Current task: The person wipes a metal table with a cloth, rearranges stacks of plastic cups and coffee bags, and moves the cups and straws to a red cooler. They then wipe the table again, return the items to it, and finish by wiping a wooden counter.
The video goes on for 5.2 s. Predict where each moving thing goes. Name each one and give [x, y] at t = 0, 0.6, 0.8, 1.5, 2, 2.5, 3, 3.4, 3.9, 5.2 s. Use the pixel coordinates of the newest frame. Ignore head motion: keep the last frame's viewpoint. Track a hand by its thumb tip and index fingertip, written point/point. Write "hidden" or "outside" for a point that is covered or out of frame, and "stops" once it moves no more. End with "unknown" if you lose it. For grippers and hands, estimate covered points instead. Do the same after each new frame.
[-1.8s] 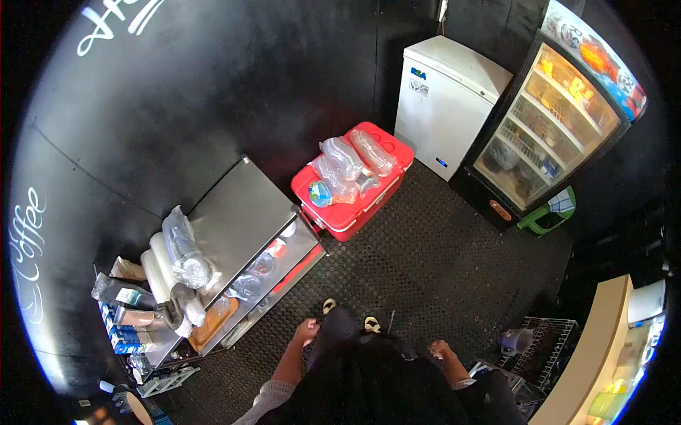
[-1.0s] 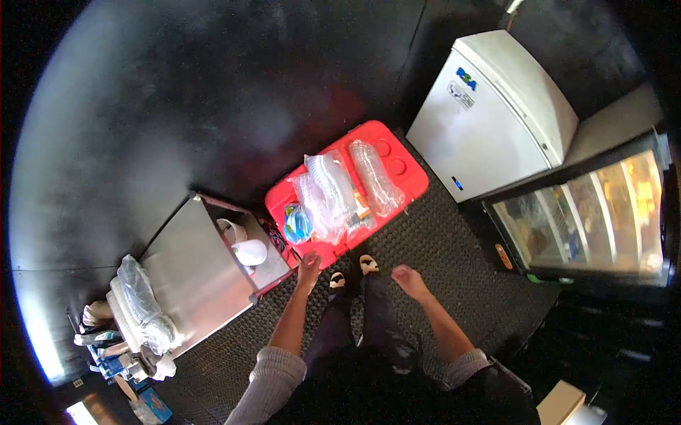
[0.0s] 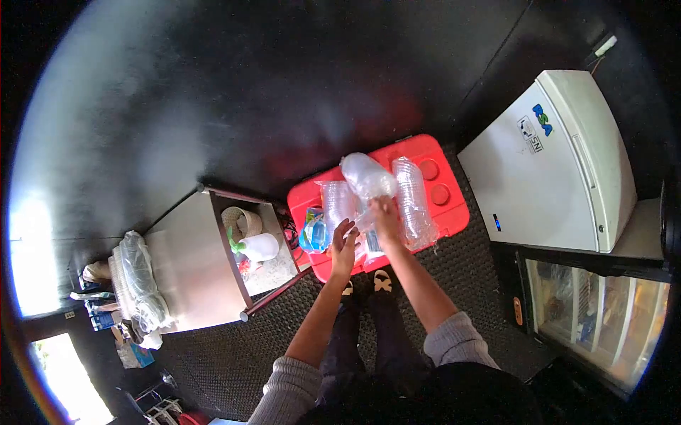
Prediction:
sleeve of clear plastic lids: [368, 178] [291, 269] [192, 330] [136, 374] [114, 342] [120, 318] [137, 306] [138, 297] [148, 274] [148, 264]
left hand: [353, 230]/[347, 220] [244, 295]/[299, 258] [158, 362]/[180, 324] [126, 390]/[129, 377] [96, 361]/[101, 342] [101, 357]/[112, 337] [123, 333]/[140, 319] [122, 321]/[140, 304] [125, 305]/[127, 290] [134, 334]/[125, 320]
right hand: [373, 200]/[374, 207] [340, 370]/[336, 368] [258, 418]/[257, 417] [164, 418]/[161, 416] [143, 388]/[130, 380] [154, 356]/[151, 347] [130, 340]/[135, 318] [129, 331]/[135, 307] [136, 295]/[149, 281] [143, 320]/[141, 314]

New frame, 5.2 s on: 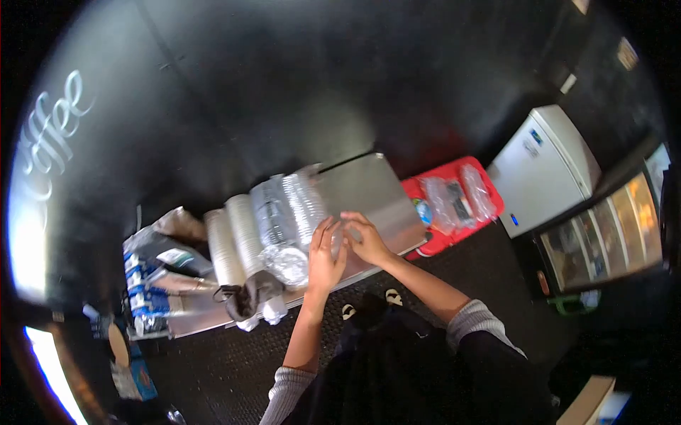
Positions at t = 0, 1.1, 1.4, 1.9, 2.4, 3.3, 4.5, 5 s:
orange-printed sleeve of clear cups: [438, 204] [438, 204] [438, 204] [442, 191] [457, 207] [460, 166] [477, 165] [455, 214]
left hand: [345, 241]/[337, 223] [448, 235]/[443, 236] [444, 233]/[441, 234] [449, 227]/[447, 226] [455, 200]/[460, 196] [485, 161]/[475, 148] [519, 193]/[477, 156] [478, 214]/[462, 176]
right hand: [346, 234]/[346, 226] [453, 236]/[452, 236] [441, 230]/[442, 232] [455, 204]/[454, 205] [494, 220]/[489, 217] [532, 186]/[534, 183] [524, 143]/[522, 159] [509, 157]/[510, 154]

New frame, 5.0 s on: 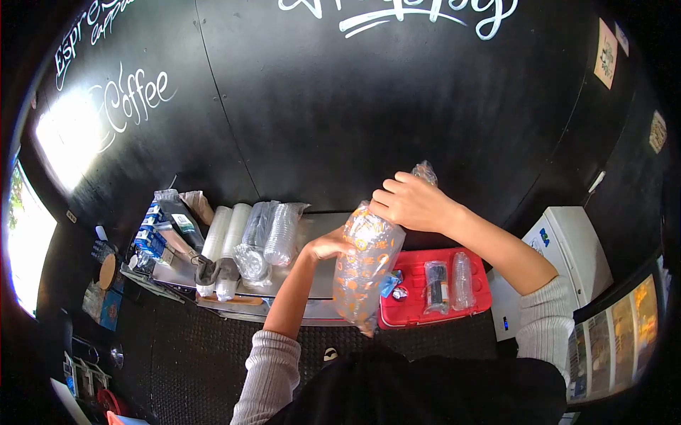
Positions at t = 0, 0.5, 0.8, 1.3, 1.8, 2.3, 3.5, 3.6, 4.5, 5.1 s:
orange-printed sleeve of clear cups: [366, 263] [383, 233] [377, 221] [361, 211] [342, 245] [311, 233] stops
left hand: [355, 255]/[372, 229] [389, 237]/[378, 214] [387, 224]/[370, 205] [372, 236]/[337, 202] [337, 265]/[339, 237] [283, 258]/[268, 236] [289, 258]/[276, 236] [289, 255]/[277, 234] [448, 313]/[447, 306] [465, 305]/[452, 296]
right hand: [385, 208]/[386, 205] [385, 191]/[373, 174] [381, 206]/[375, 182] [383, 226]/[387, 220] [355, 244]/[348, 253] [306, 243]/[320, 239] unknown

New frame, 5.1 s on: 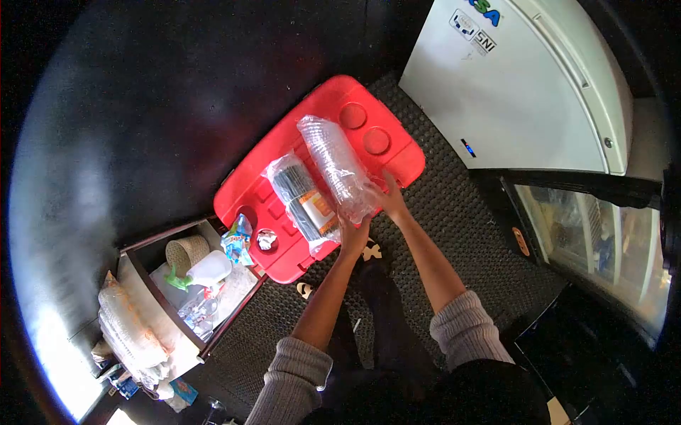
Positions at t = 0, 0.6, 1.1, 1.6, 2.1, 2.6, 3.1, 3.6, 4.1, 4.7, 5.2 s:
loose sleeve of clear dome lids: [339, 169] [340, 178] [337, 203] [151, 356] [140, 348] [140, 346] [141, 334] [137, 329] [133, 323] [135, 319] [136, 306]
left hand: [368, 214]/[338, 203] [367, 204]/[353, 205] [354, 255]/[348, 236] [200, 403]/[189, 369] [146, 383]/[154, 362] [167, 386]/[159, 361] [175, 372]/[167, 358] [161, 376]/[157, 363] [154, 376]/[133, 362] [149, 375]/[140, 370] [145, 373]/[129, 370]
right hand: [366, 187]/[383, 171] [368, 185]/[370, 186] [370, 218]/[373, 221] [174, 386]/[187, 389] [138, 351]/[144, 349] [158, 376]/[144, 351] [165, 380]/[162, 352] [173, 364]/[164, 353] [163, 346]/[159, 341] [139, 335]/[160, 321] [127, 344]/[127, 304]

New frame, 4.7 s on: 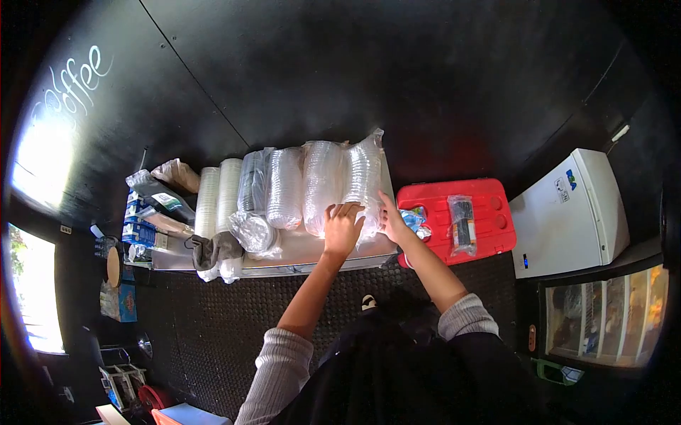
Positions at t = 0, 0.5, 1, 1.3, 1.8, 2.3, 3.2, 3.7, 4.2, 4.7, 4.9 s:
loose sleeve of clear dome lids: [364, 184] [360, 180] [360, 182] [356, 212] stops
pack of black straws: [462, 225] [462, 225] [462, 225] [462, 225] [462, 225] [462, 223] [447, 262] [329, 313] [343, 190] [337, 164] [338, 162]
left hand: [364, 219]/[363, 207] [333, 218]/[309, 201] [336, 227]/[308, 208] [356, 223]/[333, 202] [464, 253]/[462, 244] [468, 243]/[453, 243] [437, 306]/[423, 289] [331, 356]/[326, 327] [304, 234]/[307, 225] [322, 215]/[305, 192] [327, 215]/[310, 186]
right hand: [381, 192]/[372, 205] [353, 186]/[377, 171] [357, 191]/[379, 174] [365, 199]/[383, 179] [468, 255]/[471, 248] [469, 238]/[469, 237] [452, 305]/[451, 281] [342, 361]/[349, 322] [331, 234]/[357, 206] [334, 179]/[356, 174] [339, 174]/[356, 160]

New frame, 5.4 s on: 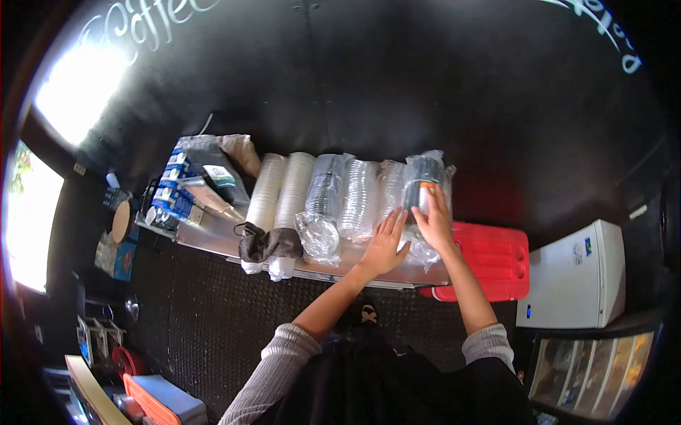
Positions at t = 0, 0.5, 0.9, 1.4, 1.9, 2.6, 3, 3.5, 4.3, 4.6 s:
dark gray cloth: [269, 243] [269, 243] [263, 245] [222, 237] [160, 308] [145, 394] [131, 403] [106, 348] [72, 290] [65, 269]
left hand: [407, 243]/[403, 212] [272, 266]/[254, 248] [223, 278]/[209, 262] [187, 282]/[179, 267] [134, 294]/[133, 284] [136, 398]/[137, 397] [127, 402]/[128, 400] [102, 352]/[104, 347] [68, 288]/[68, 288] [56, 264]/[56, 265]
right hand: [415, 208]/[427, 186] [291, 264]/[290, 255] [244, 252]/[238, 240] [199, 223]/[195, 216] [129, 292]/[125, 287] [133, 382]/[127, 377] [120, 393]/[116, 389] [105, 351]/[104, 348] [70, 288]/[71, 287] [71, 268]/[72, 267]

